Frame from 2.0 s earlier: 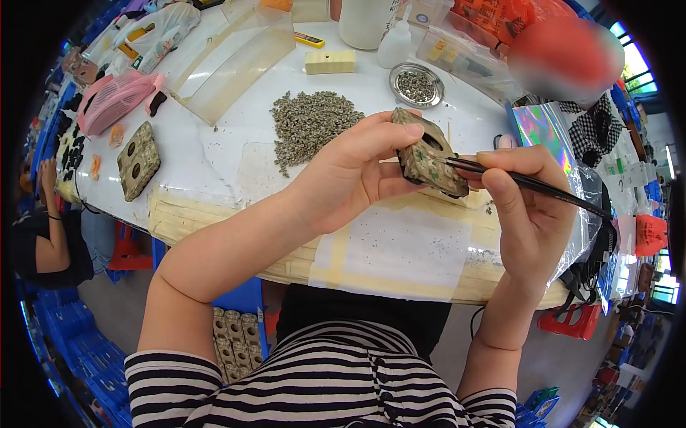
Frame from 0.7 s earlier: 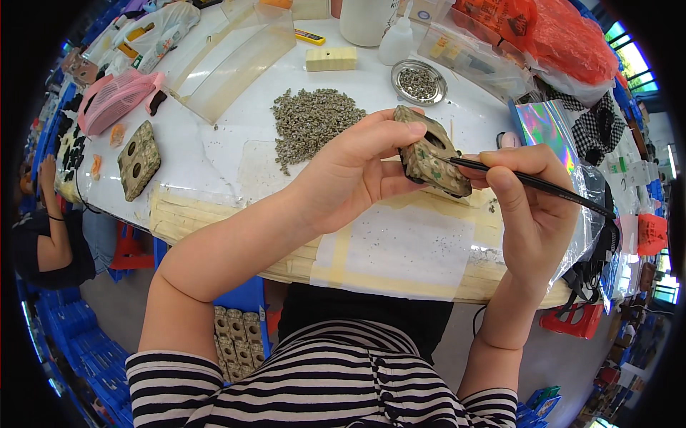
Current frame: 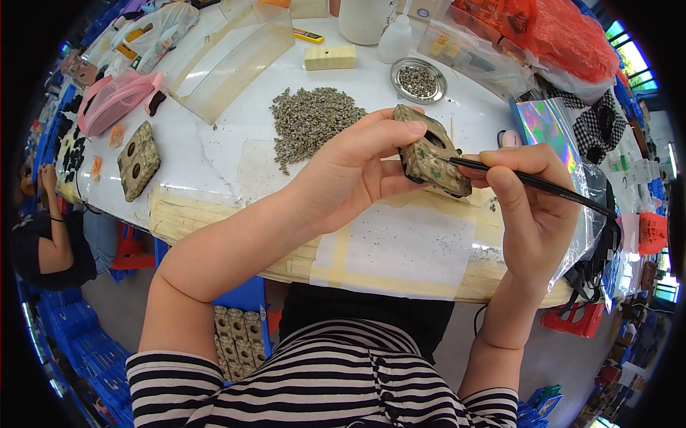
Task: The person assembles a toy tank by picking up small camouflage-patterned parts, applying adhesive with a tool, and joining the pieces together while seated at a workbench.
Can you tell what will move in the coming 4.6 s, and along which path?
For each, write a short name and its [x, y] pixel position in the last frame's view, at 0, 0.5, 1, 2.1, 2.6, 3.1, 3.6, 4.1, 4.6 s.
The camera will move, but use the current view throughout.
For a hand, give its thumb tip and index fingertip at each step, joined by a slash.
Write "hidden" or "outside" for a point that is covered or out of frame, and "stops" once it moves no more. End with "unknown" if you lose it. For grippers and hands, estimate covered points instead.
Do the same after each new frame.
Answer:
black tweezers: [531, 180] [530, 179] [530, 179] hidden [530, 180] [562, 198] [501, 218] [551, 211] [532, 189]
thin glue applicator needle with wooden handle: hidden hidden hidden hidden hidden [477, 186] [478, 181] [515, 169] [498, 156]
left hand: [410, 120]/[433, 122] [410, 122]/[431, 122] [410, 123]/[433, 124] [410, 123]/[432, 123] [411, 123]/[433, 123] [407, 120]/[433, 122] [396, 114]/[425, 116] [406, 121]/[433, 121] [409, 123]/[434, 122]

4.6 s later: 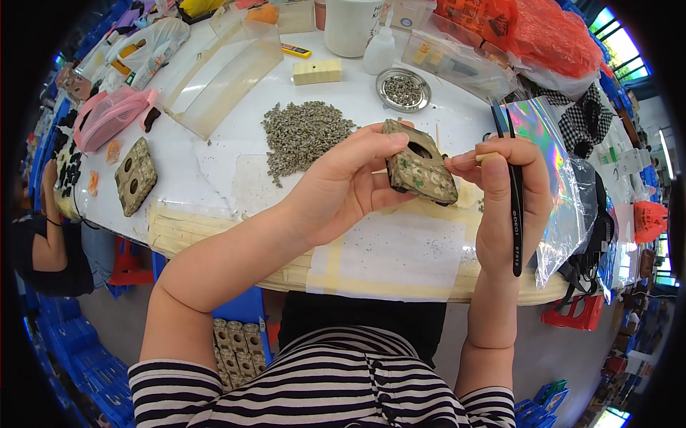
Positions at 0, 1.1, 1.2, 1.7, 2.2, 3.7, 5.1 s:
black tweezers: [514, 187] [487, 211] [504, 222] [482, 289] [478, 287] [531, 189] [525, 187]
thin glue applicator needle with wooden handle: [478, 158] [462, 176] [464, 177] [464, 177] [464, 177] hidden hidden
left hand: [393, 133]/[418, 129] [386, 122]/[413, 131] [386, 124]/[410, 131] [373, 119]/[404, 128] unknown
right hand: [488, 155]/[481, 151] [472, 183]/[483, 174] [481, 196]/[497, 180] [454, 279]/[469, 270] [451, 274]/[466, 268] [488, 182]/[485, 174] [485, 178]/[484, 171]

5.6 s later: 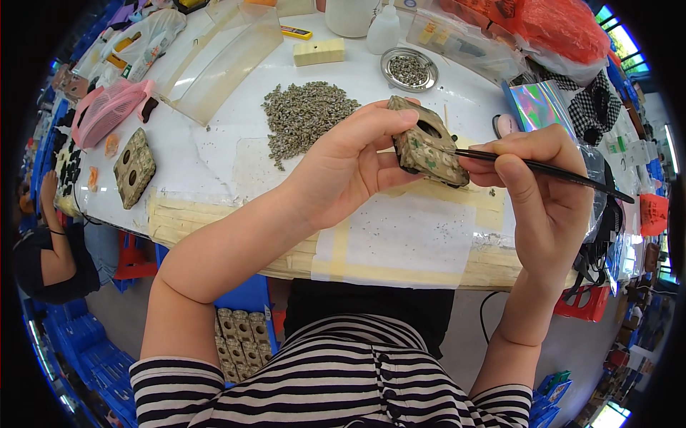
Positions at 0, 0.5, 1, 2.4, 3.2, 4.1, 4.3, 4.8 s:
black tweezers: [544, 169] [545, 169] [544, 169] [542, 169] hidden hidden [543, 168] [571, 182]

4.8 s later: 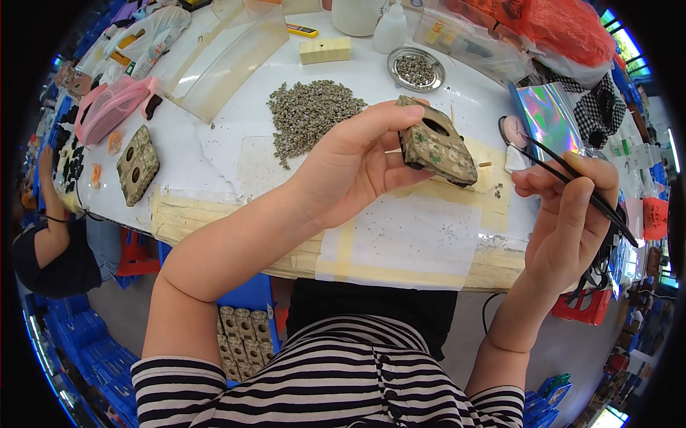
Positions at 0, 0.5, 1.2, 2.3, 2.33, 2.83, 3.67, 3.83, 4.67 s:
camouflage toy tank hull: [436, 142] [432, 140] [420, 132] [429, 141] [430, 142] [429, 143] [430, 144] [430, 144] [425, 137]
black tweezers: [577, 185] [558, 211] [541, 181] [520, 205] [518, 205] [557, 218] [535, 195] [535, 195] [507, 204]
thin glue applicator needle with wooden handle: [483, 165] [483, 165] [483, 165] [483, 165] [483, 165] [519, 165] [496, 155] [495, 155] [478, 161]
left hand: [404, 104]/[434, 110] [405, 104]/[429, 111] [388, 95]/[419, 101] [402, 106]/[426, 113] [406, 107]/[427, 115] [408, 107]/[426, 114] [403, 107]/[429, 112] [403, 108]/[429, 112] [394, 102]/[424, 106]
right hand: [586, 185]/[566, 154] [547, 181]/[568, 178] [524, 138]/[531, 137] [496, 172]/[507, 163] [492, 172]/[504, 162] [528, 168]/[535, 165] [513, 150]/[505, 147] [512, 151]/[505, 147] [484, 167]/[498, 157]

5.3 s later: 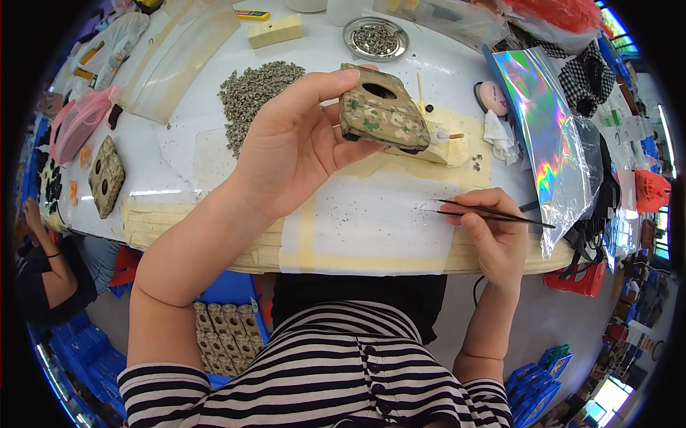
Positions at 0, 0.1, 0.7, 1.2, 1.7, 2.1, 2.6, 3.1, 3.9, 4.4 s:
black tweezers: [494, 214] [496, 210] [493, 206] [493, 206] [494, 205] [494, 204] [494, 206] [507, 202] [531, 195] [539, 131]

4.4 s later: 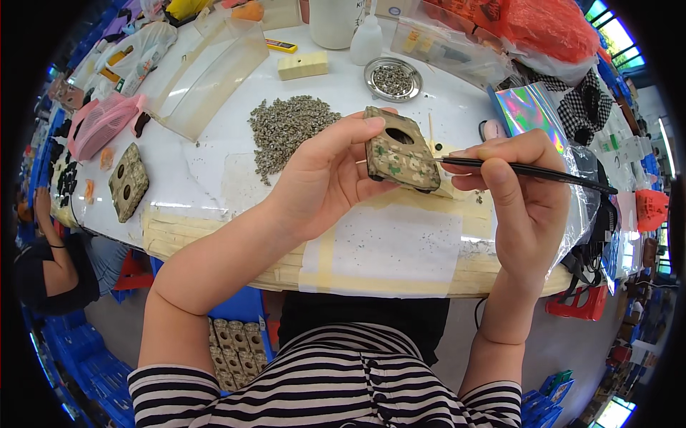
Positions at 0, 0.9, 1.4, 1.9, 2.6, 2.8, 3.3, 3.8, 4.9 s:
black tweezers: [528, 170] [521, 173] [520, 174] [521, 175] [520, 174] [520, 175] [519, 174] [521, 200] [517, 215]
right hand: [495, 158]/[486, 155] [472, 166]/[474, 161] [475, 166]/[475, 159] [479, 167]/[477, 160] [475, 168]/[476, 161] [475, 168]/[475, 161] [477, 168]/[476, 161] [453, 188]/[470, 171] [448, 197]/[471, 177]

